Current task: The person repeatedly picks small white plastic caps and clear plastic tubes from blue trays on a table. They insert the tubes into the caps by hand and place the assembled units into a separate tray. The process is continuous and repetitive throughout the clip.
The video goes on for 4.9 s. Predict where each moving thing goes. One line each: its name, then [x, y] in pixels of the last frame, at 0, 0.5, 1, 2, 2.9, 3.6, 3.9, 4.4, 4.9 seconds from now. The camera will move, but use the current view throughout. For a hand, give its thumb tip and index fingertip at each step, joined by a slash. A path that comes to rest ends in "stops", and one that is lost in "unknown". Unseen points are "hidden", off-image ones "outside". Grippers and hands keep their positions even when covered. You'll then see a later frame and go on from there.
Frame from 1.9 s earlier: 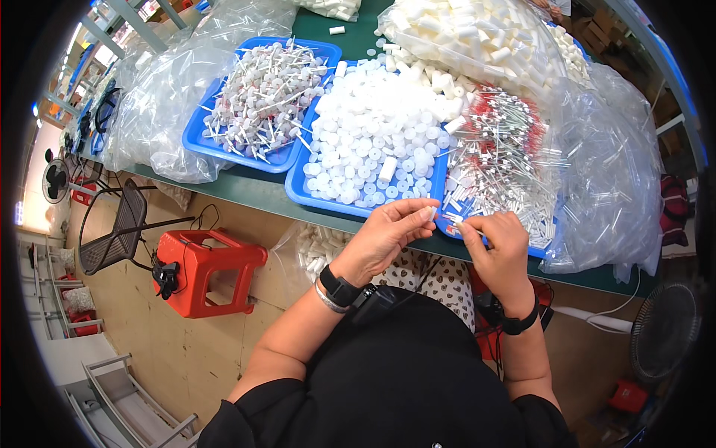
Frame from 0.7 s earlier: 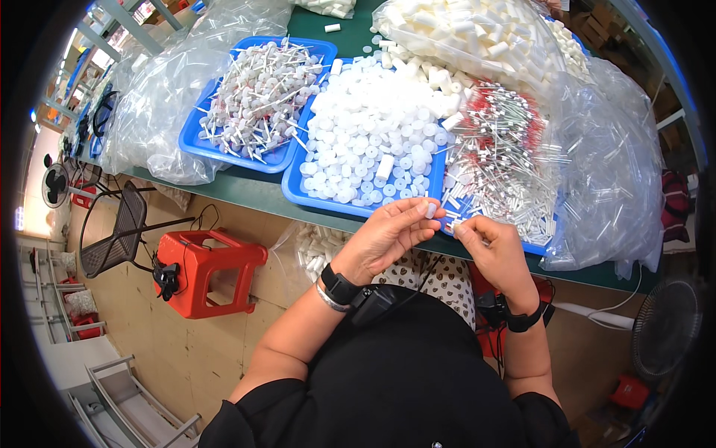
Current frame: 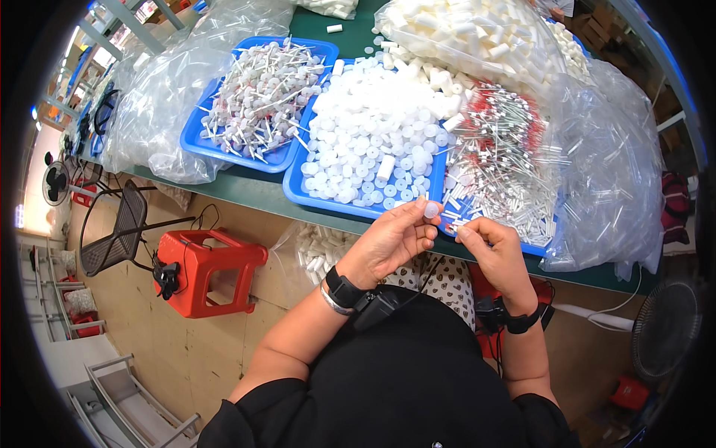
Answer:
translucent round plastic cap: [432, 209] [434, 210] [446, 219] [396, 179] [392, 180] [395, 181] [400, 183] [421, 190] hidden
thin white-tipped stem: [456, 227] [454, 225] [454, 221] [417, 190] [413, 190] [417, 189] [422, 192] [430, 200] hidden
left hand: [417, 197]/[439, 208] [427, 204]/[439, 208] [436, 214]/[450, 216] [384, 176]/[397, 176] [380, 177]/[394, 175] [383, 179]/[397, 181] [389, 179]/[401, 180] [413, 197]/[421, 186] [253, 95]/[270, 90]
right hand: [461, 232]/[458, 237] [460, 232]/[467, 235] [454, 232]/[460, 231] [444, 201]/[448, 197] [432, 215]/[432, 214] [440, 208]/[443, 202] [443, 209]/[447, 203] [438, 201]/[433, 211] [459, 195]/[449, 185]

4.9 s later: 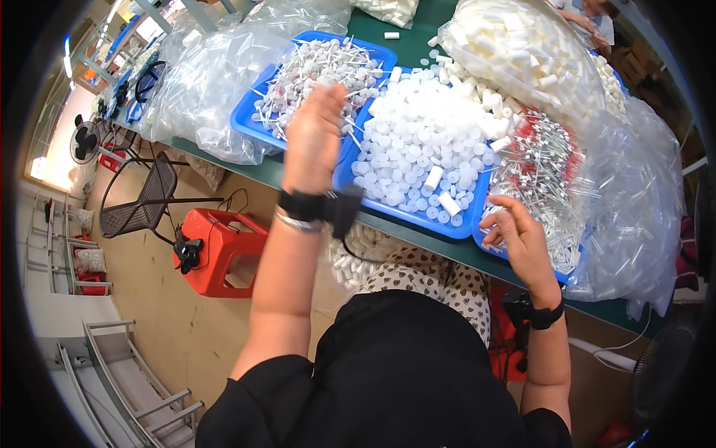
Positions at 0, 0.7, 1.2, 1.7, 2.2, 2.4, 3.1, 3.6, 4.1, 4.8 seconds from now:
white plastic cylinder: [449, 203] [449, 203] [449, 203] [449, 203] [449, 203] [451, 201] [458, 197] [463, 193] hidden hidden
thin white-tipped stem: hidden hidden hidden [554, 223] [540, 224] [539, 227] [538, 233] [540, 237] [554, 239] [534, 238]
left hand: [315, 87]/[331, 85] [423, 190]/[429, 173] [406, 190]/[411, 183] [416, 159]/[416, 135] [445, 165]/[447, 140] [451, 180]/[461, 158] [442, 215]/[451, 202] [459, 203]/[451, 190] [469, 158]/[465, 139] [475, 216]/[485, 212]
right hand: [499, 212]/[490, 202] [534, 229]/[535, 223] [526, 224]/[528, 223] [543, 223]/[540, 220] [528, 225]/[526, 222] [527, 227]/[525, 226] [526, 235]/[524, 232] [530, 237]/[527, 234] [543, 236]/[540, 232] [531, 239]/[526, 228]

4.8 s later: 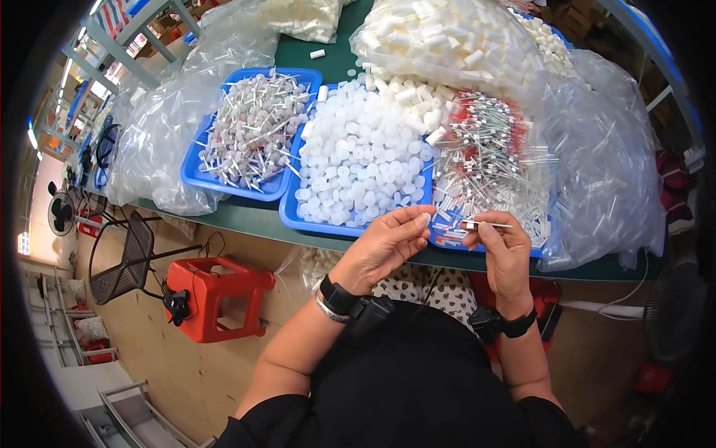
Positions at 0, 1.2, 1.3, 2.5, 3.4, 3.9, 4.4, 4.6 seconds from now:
thin white-tipped stem: [488, 224] [456, 235] [456, 235] [440, 232] [446, 223] [445, 222] [446, 229] [435, 214]
translucent round plastic cap: [427, 216] [439, 232] [440, 232] [423, 217] [424, 214] [421, 214] [435, 222] [423, 205]
left hand: [420, 216]/[433, 209] [431, 227]/[443, 222] [432, 228]/[443, 222] [413, 214]/[425, 212] [413, 210]/[423, 207] [410, 210]/[420, 207] [431, 226]/[440, 214] [416, 209]/[421, 195]
right hand: [484, 226]/[477, 216] [462, 243]/[458, 233] [462, 243]/[459, 232] [479, 233]/[480, 227] [471, 232]/[473, 229] [471, 232]/[472, 228] [457, 231]/[452, 246] [452, 231]/[446, 228]

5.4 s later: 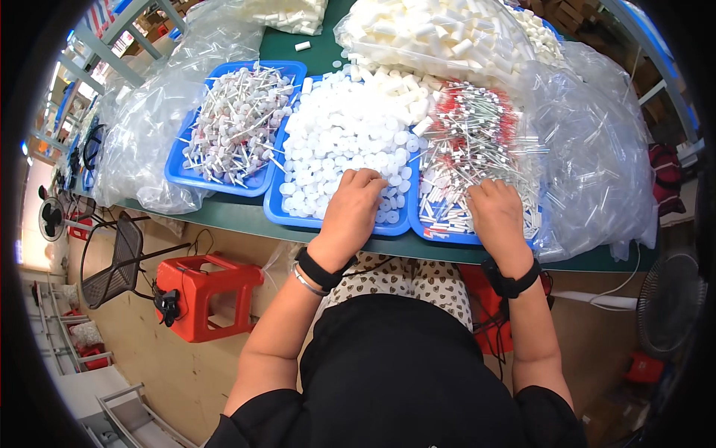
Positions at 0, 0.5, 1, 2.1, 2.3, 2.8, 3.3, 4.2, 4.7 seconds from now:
translucent round plastic cap: hidden [397, 190] [416, 212] [430, 222] [428, 222] [384, 191] [401, 200] [420, 212] hidden
thin white-tipped stem: hidden [461, 190] [431, 210] [438, 225] [435, 224] [402, 203] [424, 209] [431, 220] hidden
left hand: [378, 200]/[386, 185] [395, 190]/[399, 187] [402, 204]/[422, 207] [423, 219]/[437, 219] [421, 219]/[436, 219] [369, 187]/[385, 185] [390, 197]/[404, 195] [414, 213]/[421, 203] [323, 137]/[326, 124]
right hand: [476, 201]/[475, 199] [467, 197]/[467, 192] [445, 224]/[438, 210] [444, 229]/[444, 228] [440, 230]/[440, 227] [461, 218]/[460, 212] [457, 220]/[459, 215] [442, 218]/[434, 224] [473, 186]/[472, 187]

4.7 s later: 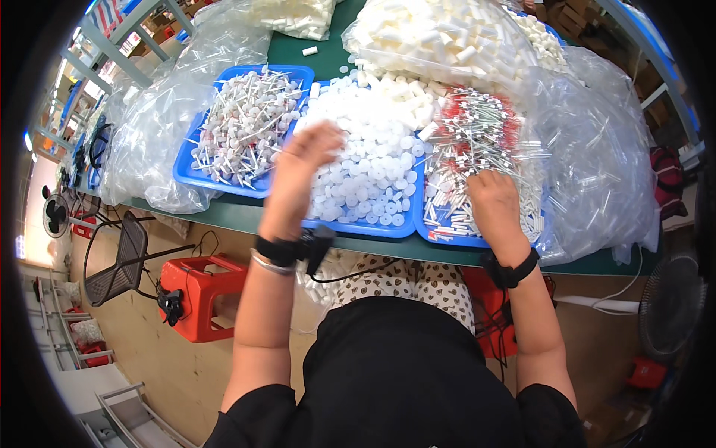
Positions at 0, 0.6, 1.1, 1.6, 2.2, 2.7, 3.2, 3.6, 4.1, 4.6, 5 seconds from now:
thin white-tipped stem: hidden [498, 188] [484, 202] [473, 208] [463, 220] [442, 226] [417, 207] [425, 220] [437, 207] [439, 209] [448, 211]
translucent round plastic cap: hidden hidden hidden [430, 220] [432, 219] [434, 225] [400, 198] [408, 208] [414, 200] [419, 202] [438, 209]
left hand: [332, 140]/[335, 128] [380, 189]/[384, 184] [386, 180]/[383, 176] [417, 210]/[432, 209] [421, 214]/[432, 210] [424, 222]/[437, 221] [388, 195]/[401, 192] [398, 202]/[411, 201] [403, 195]/[413, 193] [411, 198]/[418, 194] [432, 212]/[439, 201]
right hand: [477, 191]/[476, 191] [489, 196]/[486, 191] [475, 209]/[473, 202] [461, 215]/[462, 207] [450, 227]/[451, 220] [445, 233]/[445, 227] [469, 214]/[469, 207] [465, 219]/[466, 217] [460, 216]/[461, 209] [456, 220]/[458, 212] [453, 215]/[454, 211]

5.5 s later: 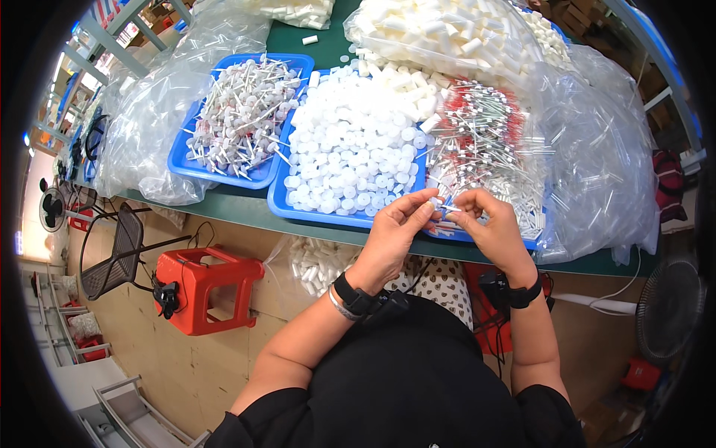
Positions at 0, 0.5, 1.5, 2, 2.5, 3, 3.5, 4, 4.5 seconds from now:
translucent round plastic cap: [435, 202] [281, 110] hidden hidden hidden hidden hidden hidden hidden
thin white-tipped stem: hidden hidden [500, 187] [474, 200] [469, 207] [443, 216] [431, 213] [436, 215] [437, 207]
translucent round plastic cap: hidden hidden hidden [430, 210] [430, 211] [434, 215] [414, 202] [419, 203] [414, 196]
left hand: [429, 205]/[436, 193] [268, 114]/[285, 107] [376, 188]/[381, 179] [419, 202]/[435, 203] [416, 203]/[431, 203] [424, 208]/[436, 213] [404, 196]/[415, 204] [409, 197]/[421, 198] [402, 192]/[415, 192]
right hand: [456, 209]/[456, 204] [482, 194]/[479, 187] [488, 189]/[484, 185] [470, 204]/[464, 198] [460, 212]/[457, 204] [454, 226]/[449, 215] [473, 208]/[471, 201] [485, 204]/[479, 202] [480, 204]/[483, 200]

